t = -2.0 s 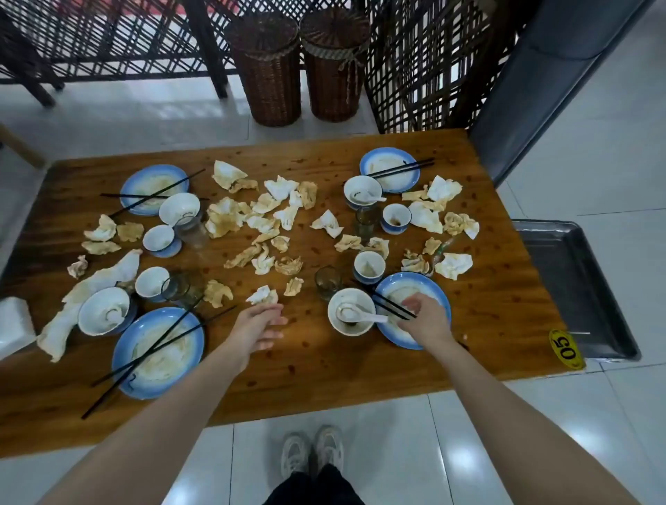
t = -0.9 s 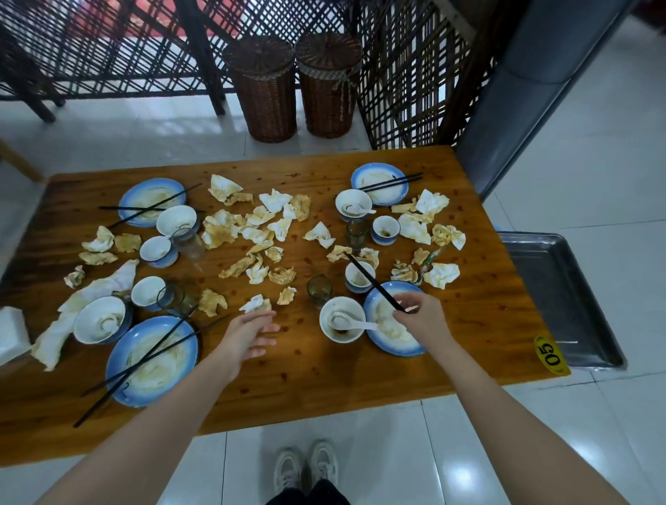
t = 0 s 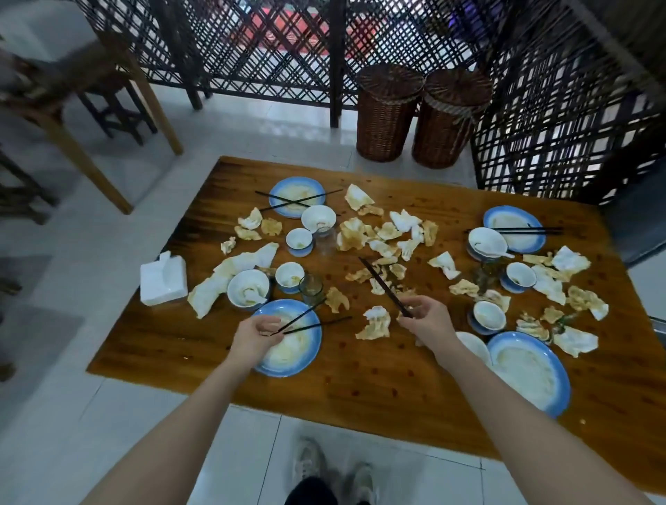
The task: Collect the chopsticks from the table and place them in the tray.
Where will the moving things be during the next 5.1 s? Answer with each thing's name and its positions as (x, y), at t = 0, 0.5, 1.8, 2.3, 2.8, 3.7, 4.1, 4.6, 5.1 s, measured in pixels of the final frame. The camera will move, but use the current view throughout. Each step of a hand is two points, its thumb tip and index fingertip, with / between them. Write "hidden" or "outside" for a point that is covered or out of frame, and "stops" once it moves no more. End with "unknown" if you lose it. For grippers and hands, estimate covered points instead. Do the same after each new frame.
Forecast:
pair of black chopsticks: (401, 307) (399, 312) (419, 316) (425, 271) (421, 233) (390, 218) (392, 219) (416, 215) (479, 232)
pair of black chopsticks: (283, 331) (286, 328) (301, 306) (280, 258) (278, 208) (298, 200) (288, 179) (301, 168) (358, 207)
pair of black chopsticks: (295, 202) (295, 202) (295, 202) (295, 202) (295, 202) (299, 201) (291, 177) (304, 166) (361, 206)
left hand: (282, 340)/(280, 326) (295, 333)/(292, 317) (304, 308)/(304, 301) (291, 260)/(289, 248) (288, 213)/(283, 203) (301, 205)/(302, 202) (290, 180)/(291, 183) (309, 158)/(313, 163) (375, 200)/(372, 204)
right hand: (395, 316)/(398, 301) (394, 321)/(400, 303) (415, 326)/(416, 310) (416, 277)/(418, 264) (415, 237)/(420, 227) (383, 216)/(386, 209) (384, 218)/(389, 211) (408, 215)/(413, 205) (473, 235)/(475, 227)

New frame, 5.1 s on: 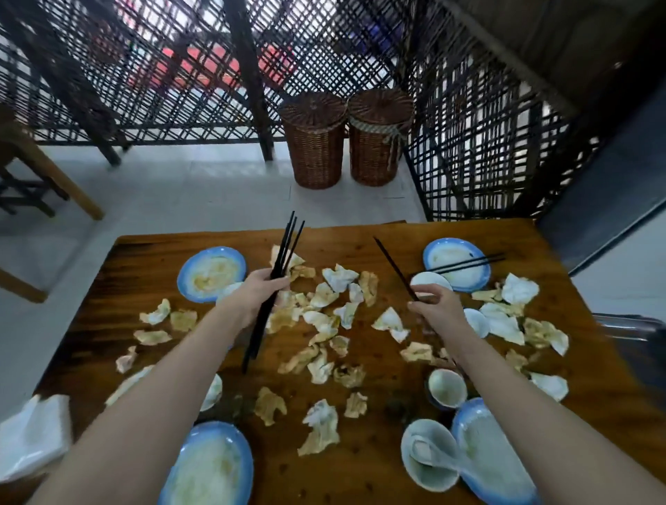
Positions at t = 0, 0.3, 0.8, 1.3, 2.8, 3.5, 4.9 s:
pair of black chopsticks: (415, 298) (464, 281) (472, 271) (456, 268) (540, 412) outside outside
pair of black chopsticks: (272, 292) (322, 304) (355, 301) (351, 297) (373, 407) outside outside
pair of black chopsticks: (275, 289) (325, 301) (356, 298) (353, 295) (375, 404) outside outside
pair of black chopsticks: (461, 266) (461, 266) (461, 266) (458, 266) (552, 421) outside outside
left hand: (290, 279)/(288, 284) (346, 292)/(337, 289) (377, 288)/(369, 285) (372, 284)/(364, 283) (399, 396)/(394, 385) outside outside
right hand: (408, 302)/(410, 289) (464, 289)/(465, 277) (467, 277)/(469, 267) (455, 274)/(452, 263) (534, 393)/(518, 391) outside outside

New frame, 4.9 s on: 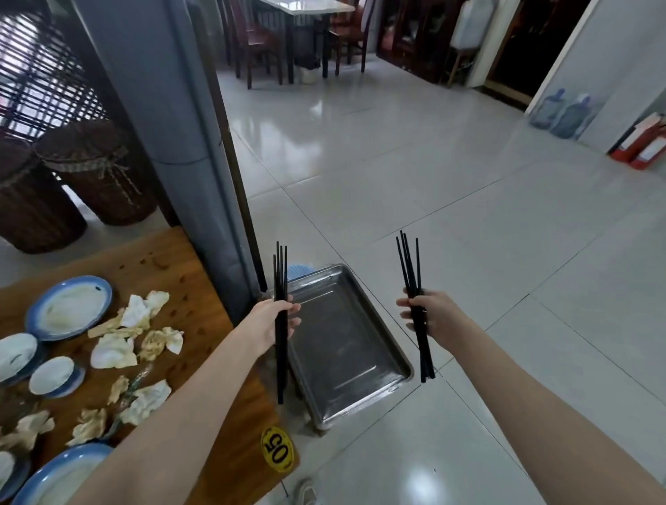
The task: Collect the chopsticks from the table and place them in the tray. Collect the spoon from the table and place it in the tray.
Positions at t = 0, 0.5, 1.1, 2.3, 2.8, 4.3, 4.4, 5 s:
pair of black chopsticks: (417, 309) (390, 304) (380, 319) (358, 340) (358, 340) (358, 340) (358, 340) hidden
pair of black chopsticks: (281, 322) (297, 309) (316, 308) (332, 313) (353, 324) (361, 320) (361, 320) hidden
pair of black chopsticks: (283, 320) (298, 307) (317, 306) (333, 312) (354, 322) (364, 319) (364, 319) hidden
pair of black chopsticks: (420, 307) (392, 304) (379, 320) (361, 340) (361, 340) (361, 340) (361, 340) hidden
left hand: (290, 308)/(294, 303) (298, 302)/(302, 296) (318, 301)/(317, 298) (334, 304)/(333, 303) (355, 313)/(355, 313) (247, 278)/(251, 276) (224, 293)/(228, 291) outside
right hand: (409, 304)/(401, 294) (385, 298)/(380, 289) (377, 310)/(372, 304) (376, 292)/(373, 287) (395, 289)/(386, 292) (320, 248)/(313, 254) (303, 255)/(296, 262) (172, 372)/(177, 369)

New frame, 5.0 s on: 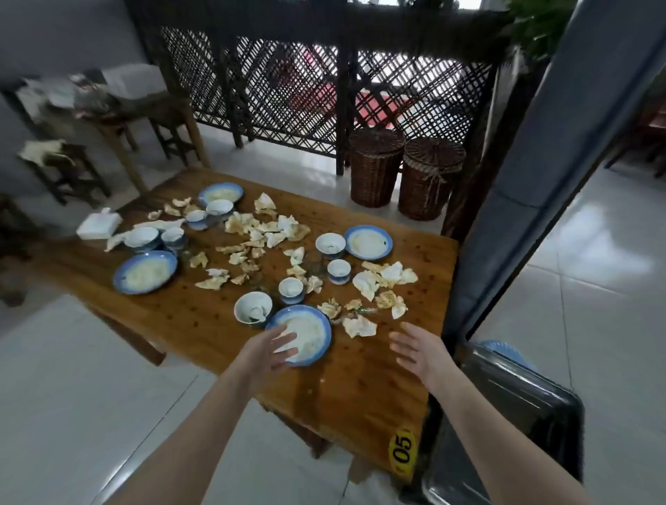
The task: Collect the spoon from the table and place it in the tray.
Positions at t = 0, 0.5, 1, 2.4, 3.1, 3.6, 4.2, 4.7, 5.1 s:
white ceramic spoon: (258, 314) (258, 314) (258, 314) (225, 245) (204, 225) (211, 235) (228, 246) (293, 315) (358, 375)
white ceramic spoon: hidden hidden hidden (141, 242) (141, 242) (139, 239) (163, 230) (229, 269) (300, 298)
left hand: (287, 325)/(293, 329) (214, 331)/(221, 335) (179, 323)/(187, 327) (138, 255)/(140, 262) (130, 243)/(137, 244) (147, 246)/(153, 243) (159, 249)/(171, 237) (223, 298)/(236, 278) (289, 331)/(304, 305)
right hand: (402, 325)/(401, 326) (319, 317)/(318, 320) (272, 317)/(270, 322) (219, 262)/(219, 249) (194, 237)/(198, 228) (196, 247)/(204, 238) (213, 263)/(220, 252) (271, 333)/(286, 323) (332, 395)/(349, 384)

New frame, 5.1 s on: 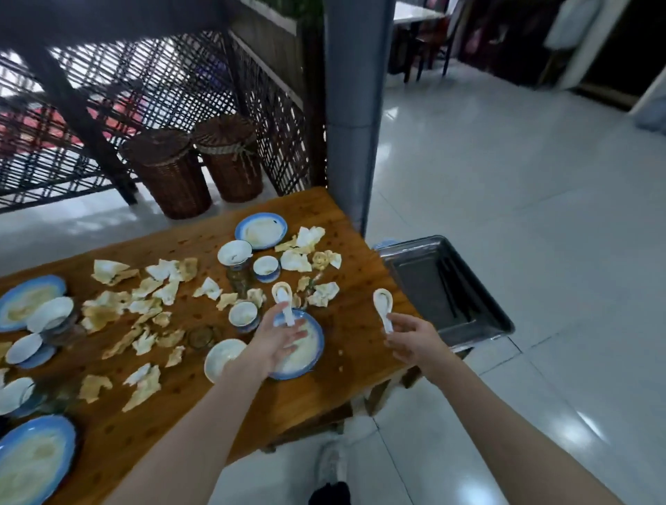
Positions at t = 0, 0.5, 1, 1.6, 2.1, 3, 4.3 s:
white ceramic spoon: (384, 307) (438, 277) (446, 250) (469, 242) (467, 259) (455, 267) (455, 267)
white ceramic spoon: (284, 302) (353, 260) (372, 239) (409, 233) (425, 248) (453, 263) (451, 266)
left hand: (303, 333)/(291, 304) (365, 277)/(360, 263) (380, 250)/(379, 242) (421, 238)/(412, 234) (441, 250)/(435, 254) (457, 260)/(457, 263) (400, 249)/(396, 247)
right hand: (383, 336)/(385, 318) (436, 296)/(440, 283) (446, 262)/(447, 253) (476, 244)/(474, 242) (476, 257)/(474, 259) (498, 272)/(495, 273) (448, 238)/(444, 235)

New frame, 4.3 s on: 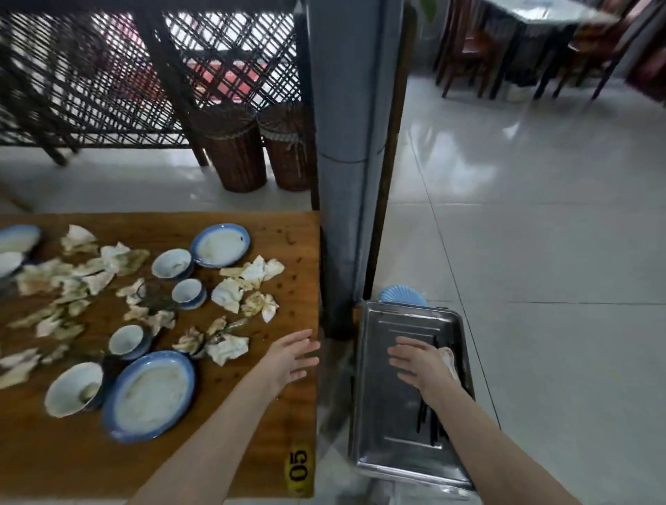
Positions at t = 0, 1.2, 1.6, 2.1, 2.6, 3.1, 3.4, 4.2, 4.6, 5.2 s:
white ceramic spoon: (172, 269) (172, 269) (172, 269) (166, 268) (104, 259) (31, 268) (31, 263) (58, 265) (69, 274) (177, 348)
white ceramic spoon: hidden (5, 275) (5, 275) (5, 275) (5, 275) (5, 275) (5, 275) outside (7, 265) (117, 316)
left hand: (310, 343)/(315, 336) (66, 333)/(80, 324) (61, 317)/(76, 307) (43, 319)/(59, 310) outside/(7, 301) outside outside outside outside (78, 351)/(94, 332)
right hand: (394, 351)/(394, 342) (187, 292)/(188, 288) (173, 269)/(174, 268) (159, 279)/(160, 274) (94, 283)/(89, 271) (15, 288)/(15, 279) (13, 281)/(15, 273) (40, 283)/(48, 274) (47, 298)/(56, 288) (151, 384)/(163, 366)

